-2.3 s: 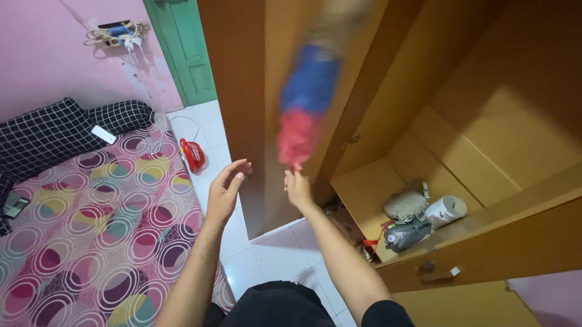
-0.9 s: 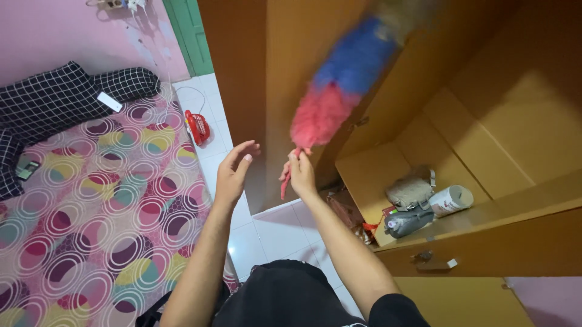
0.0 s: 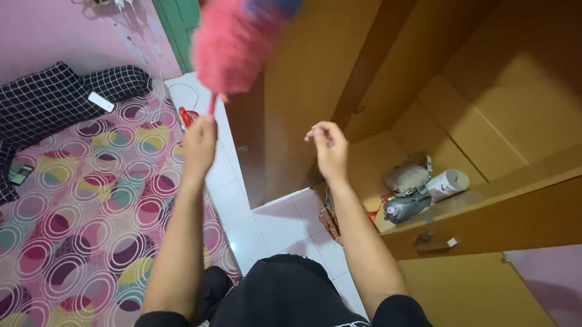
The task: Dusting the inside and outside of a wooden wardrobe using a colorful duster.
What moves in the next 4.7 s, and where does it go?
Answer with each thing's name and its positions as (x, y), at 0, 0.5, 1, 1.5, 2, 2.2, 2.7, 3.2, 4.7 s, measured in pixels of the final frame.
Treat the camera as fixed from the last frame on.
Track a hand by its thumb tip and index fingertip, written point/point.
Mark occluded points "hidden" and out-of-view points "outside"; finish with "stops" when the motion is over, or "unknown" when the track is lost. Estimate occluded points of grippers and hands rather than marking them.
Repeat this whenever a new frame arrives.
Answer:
pink, blue and tan feather duster: (244, 32) (260, 118) (275, 122) (272, 59) (287, 75) (269, 54) (290, 75) (277, 129) (278, 76)
left hand: (210, 118)/(214, 133) (192, 145)/(183, 152) (203, 147)/(199, 149) (204, 128)/(203, 131) (209, 129)/(207, 130) (207, 128)/(208, 130) (215, 134)/(211, 133) (218, 154)/(210, 154) (197, 138)/(196, 137)
right hand: (317, 129)/(313, 129) (329, 138)/(323, 136) (327, 140)/(320, 140) (347, 138)/(344, 108) (346, 135)/(337, 112) (348, 134)/(339, 112) (353, 130)/(345, 108) (342, 135)/(339, 115) (332, 140)/(331, 122)

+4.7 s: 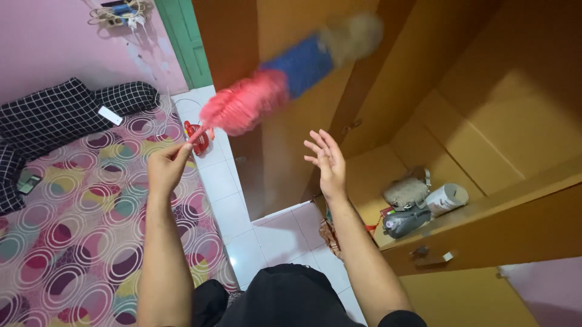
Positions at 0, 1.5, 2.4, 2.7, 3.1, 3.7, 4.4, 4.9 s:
pink, blue and tan feather duster: (271, 88) (279, 131) (246, 56) (273, 99) (258, 54) (260, 57) (251, 40) (284, 100)
left hand: (191, 147)/(190, 146) (214, 165)/(207, 167) (191, 140)/(199, 144) (199, 148)/(197, 152) (188, 129)/(191, 129) (201, 135)/(210, 141) (200, 126)/(209, 138) (215, 141)/(209, 149)
right hand: (321, 149)/(322, 131) (340, 145)/(336, 128) (332, 152)/(331, 137) (326, 153)/(324, 137) (318, 153)/(316, 137) (313, 157)/(313, 141) (316, 157)/(315, 142) (328, 148)/(326, 135)

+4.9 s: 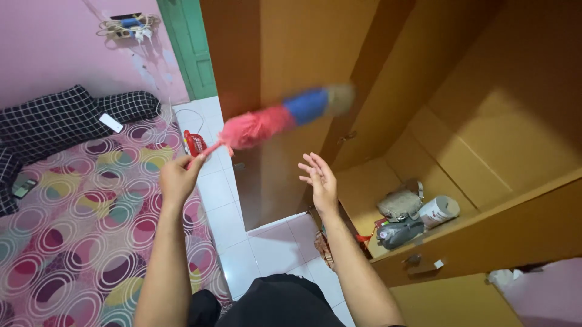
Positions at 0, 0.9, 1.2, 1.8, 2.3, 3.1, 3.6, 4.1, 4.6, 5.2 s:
pink, blue and tan feather duster: (273, 119) (247, 48) (303, 114) (348, 101) (385, 64) (391, 99) (421, 70) (410, 84) (432, 52) (435, 46)
left hand: (203, 157)/(197, 164) (206, 142)/(210, 152) (233, 157)/(226, 160) (279, 132)/(267, 138) (318, 118)/(314, 122) (328, 131)/(323, 132) (349, 123)/(348, 127) (345, 127)/(345, 132) (362, 107)/(363, 112) (367, 101)/(370, 106)
right hand: (314, 167)/(313, 154) (322, 165)/(318, 152) (331, 166)/(327, 154) (367, 170)/(364, 158) (383, 175)/(378, 163) (408, 178)/(406, 163) (415, 173)/(411, 158) (446, 148)/(446, 130) (476, 136)/(477, 117) (475, 139)/(471, 124)

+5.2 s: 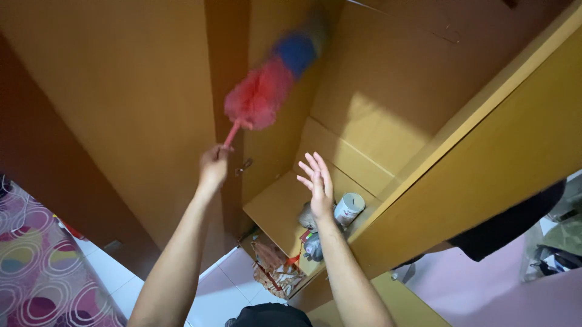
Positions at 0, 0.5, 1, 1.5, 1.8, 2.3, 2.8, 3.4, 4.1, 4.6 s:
pink, blue and tan feather duster: (269, 84) (279, 81) (269, 139) (265, 146) (269, 108) (257, 151) (270, 133) (266, 112) (262, 113) (262, 96)
left hand: (224, 148)/(230, 152) (233, 143)/(241, 145) (234, 171)/(237, 175) (227, 176)/(231, 180) (227, 155)/(234, 159) (225, 178)/(231, 182) (227, 171)/(231, 175) (220, 170)/(228, 173) (214, 169)/(221, 171) (209, 163)/(218, 164)
right hand: (319, 170)/(316, 153) (317, 178)/(315, 162) (312, 188)/(311, 173) (301, 190)/(301, 177) (297, 193)/(299, 180) (295, 197)/(299, 184) (296, 197)/(300, 184) (299, 195)/(301, 182) stops

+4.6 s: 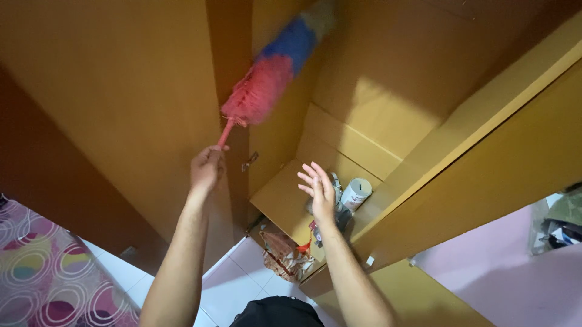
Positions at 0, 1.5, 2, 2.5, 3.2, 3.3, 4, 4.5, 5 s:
pink, blue and tan feather duster: (269, 78) (262, 102) (256, 149) (268, 106) (303, 119) (321, 137) (482, 150) (412, 209) (462, 184)
left hand: (218, 150)/(227, 151) (210, 163)/(218, 166) (219, 182)/(221, 185) (220, 161)/(225, 163) (266, 180)/(273, 187) (280, 192)/(287, 199) (300, 194)/(308, 199) (310, 198)/(318, 203) (344, 191)/(351, 196)
right hand: (317, 177)/(314, 163) (320, 177)/(312, 167) (321, 178)/(313, 169) (319, 177)/(315, 165) (287, 197)/(284, 185) (286, 197)/(283, 188) (426, 224)/(434, 207) (403, 247)/(397, 242) (428, 244)/(427, 234)

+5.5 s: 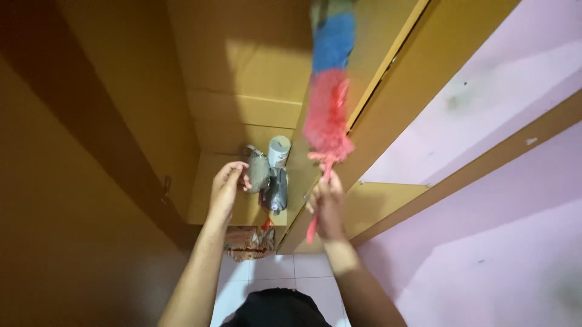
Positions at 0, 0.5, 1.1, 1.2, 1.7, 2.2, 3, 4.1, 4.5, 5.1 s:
pink, blue and tan feather duster: (329, 98) (338, 96) (319, 127) (338, 95) (314, 157) (330, 117) (328, 121) (324, 125) (315, 143) (271, 148)
left hand: (239, 166)/(248, 167) (237, 172)/(244, 173) (227, 176)/(234, 177) (227, 178)/(235, 179) (225, 181)/(234, 182) (221, 183)/(228, 185) (218, 184)/(225, 186) (224, 187)/(232, 188) (215, 189)/(224, 191) (206, 203)/(214, 201)
right hand: (323, 178)/(319, 165) (334, 165)/(331, 154) (320, 181)/(319, 173) (333, 169)/(333, 155) (315, 196)/(311, 193) (325, 183)/(321, 171) (329, 180)/(326, 173) (324, 181)/(320, 178) (312, 181)/(311, 180) (261, 186)/(259, 184)

